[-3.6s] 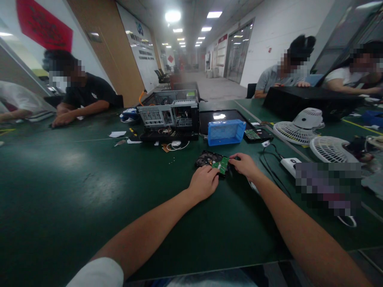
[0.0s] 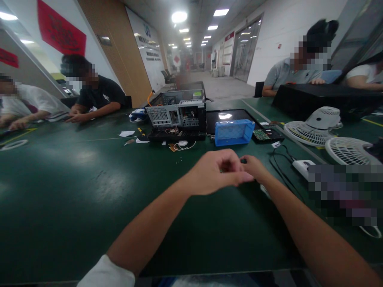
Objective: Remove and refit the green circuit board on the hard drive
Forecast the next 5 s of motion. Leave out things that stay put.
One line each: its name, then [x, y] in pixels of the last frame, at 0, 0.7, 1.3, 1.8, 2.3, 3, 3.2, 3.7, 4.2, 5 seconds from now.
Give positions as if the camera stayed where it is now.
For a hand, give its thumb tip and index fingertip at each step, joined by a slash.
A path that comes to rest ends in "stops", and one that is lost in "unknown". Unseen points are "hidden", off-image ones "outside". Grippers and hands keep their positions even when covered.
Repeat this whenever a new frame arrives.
left hand: [253, 183]/[238, 175] [175, 161]/[173, 161] [176, 163]/[177, 163] [178, 154]/[179, 155] [209, 163]/[208, 163] [209, 165]/[211, 164] [209, 165]/[210, 164] [209, 164]/[211, 164] [213, 164]/[213, 164] [215, 163]/[217, 164]

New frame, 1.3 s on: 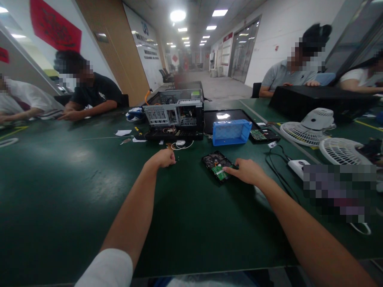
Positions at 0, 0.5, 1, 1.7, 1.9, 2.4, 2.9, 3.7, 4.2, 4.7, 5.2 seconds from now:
left hand: [174, 163]/[174, 163] [176, 153]/[176, 154] [207, 162]/[206, 162] [206, 165]/[208, 164] [207, 164]/[208, 163] [207, 163]/[209, 164] [210, 163]/[211, 164] [213, 163]/[214, 164] stops

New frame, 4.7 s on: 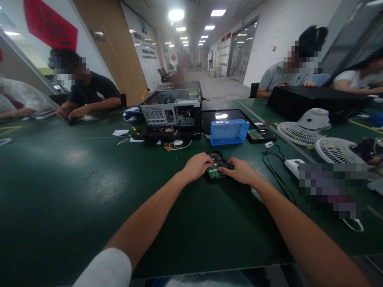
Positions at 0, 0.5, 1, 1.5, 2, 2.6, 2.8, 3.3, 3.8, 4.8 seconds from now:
left hand: [211, 164]/[212, 165] [210, 164]/[211, 165] [212, 164]/[212, 165] [211, 167]/[213, 166] [211, 166]/[201, 172] [213, 169]/[204, 173] [215, 169]/[203, 174] [216, 171]/[203, 174] [217, 168]/[205, 171] [215, 167]/[205, 170]
right hand: [219, 168]/[228, 165] [219, 168]/[228, 165] [220, 168]/[228, 165] [220, 168]/[228, 165] [220, 166]/[228, 165] [222, 167]/[228, 165] [222, 168]/[228, 165] [235, 150]/[234, 158] unknown

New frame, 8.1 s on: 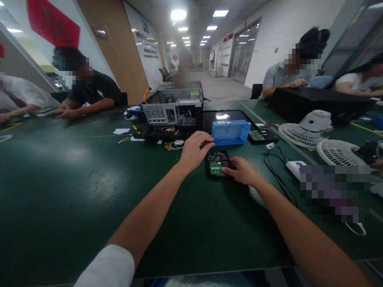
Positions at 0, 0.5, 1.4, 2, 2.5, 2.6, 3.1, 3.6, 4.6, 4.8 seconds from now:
right hand: [223, 167]/[229, 163] [224, 164]/[228, 159] [223, 163]/[227, 158] stops

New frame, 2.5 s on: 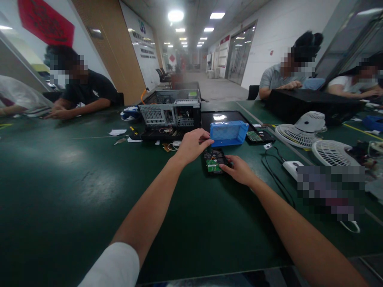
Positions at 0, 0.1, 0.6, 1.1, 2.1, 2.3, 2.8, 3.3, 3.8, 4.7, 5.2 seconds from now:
left hand: [212, 141]/[210, 139] [213, 141]/[210, 141] [208, 139]/[213, 137] [214, 142]/[213, 140] [212, 139]/[214, 135] [212, 139]/[215, 136] [209, 139]/[212, 137] [218, 144]/[218, 141] [217, 143]/[211, 141] stops

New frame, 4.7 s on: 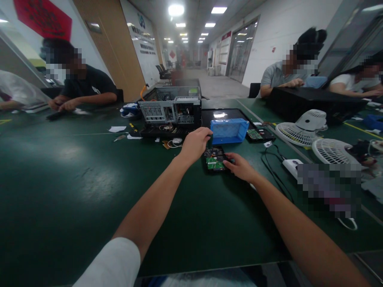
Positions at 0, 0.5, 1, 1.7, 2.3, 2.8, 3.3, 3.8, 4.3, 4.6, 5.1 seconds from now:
left hand: [208, 137]/[214, 135] [214, 139]/[213, 137] [213, 139]/[213, 136] [214, 139]/[213, 137] [216, 137]/[212, 139] [215, 138]/[214, 136] [213, 136]/[215, 136] [213, 138]/[216, 136] [216, 141]/[214, 137] [216, 141]/[216, 136] [220, 146]/[222, 139]

